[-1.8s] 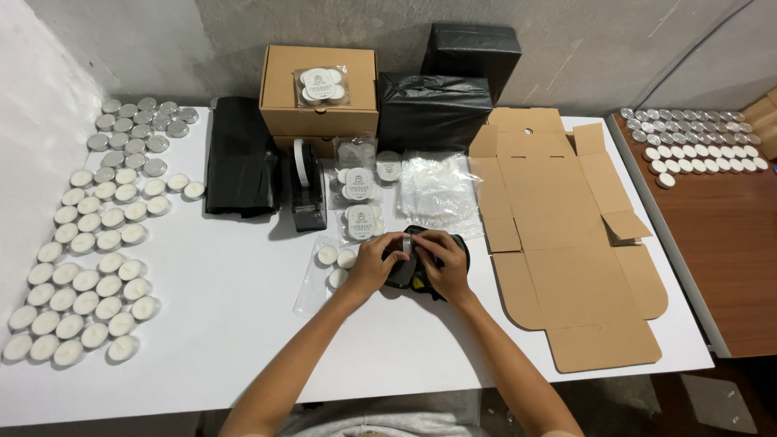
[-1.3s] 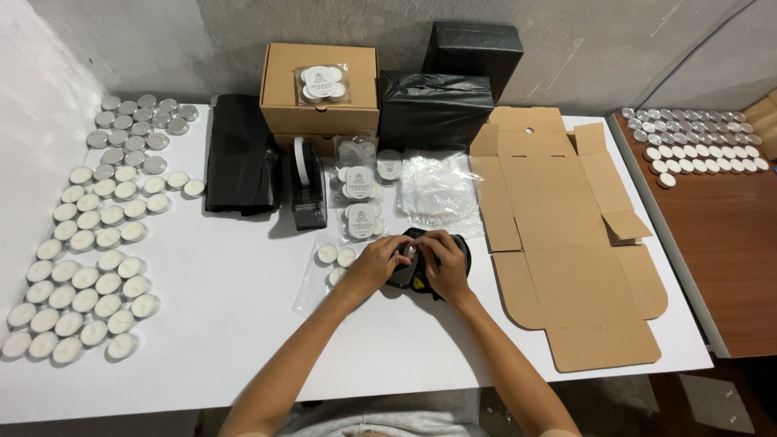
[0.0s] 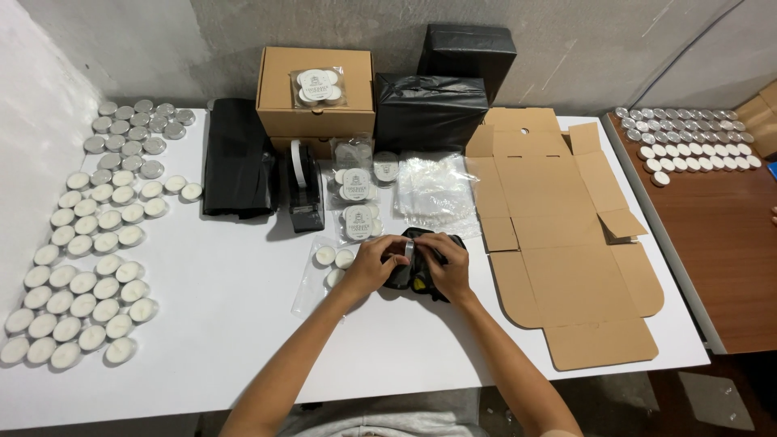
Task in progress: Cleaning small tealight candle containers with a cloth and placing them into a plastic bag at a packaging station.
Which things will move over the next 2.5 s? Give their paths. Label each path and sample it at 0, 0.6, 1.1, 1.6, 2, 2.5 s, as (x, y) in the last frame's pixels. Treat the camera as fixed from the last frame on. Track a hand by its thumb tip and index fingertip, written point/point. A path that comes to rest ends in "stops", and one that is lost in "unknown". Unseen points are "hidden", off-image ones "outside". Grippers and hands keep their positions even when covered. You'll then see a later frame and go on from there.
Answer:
tealight candle in silver cup: (409, 249) (407, 248) (408, 250) (404, 244) (406, 244) (378, 260)
left hand: (410, 257)/(410, 243) (408, 255)/(410, 240) (406, 256)/(411, 238) (400, 252)/(403, 234) (407, 249)/(406, 233) (374, 270)/(382, 242)
right hand: (420, 242)/(415, 240) (419, 239)/(414, 240) (419, 238)/(411, 239) (409, 252)/(405, 252) (419, 243)/(420, 242) (387, 273)/(379, 253)

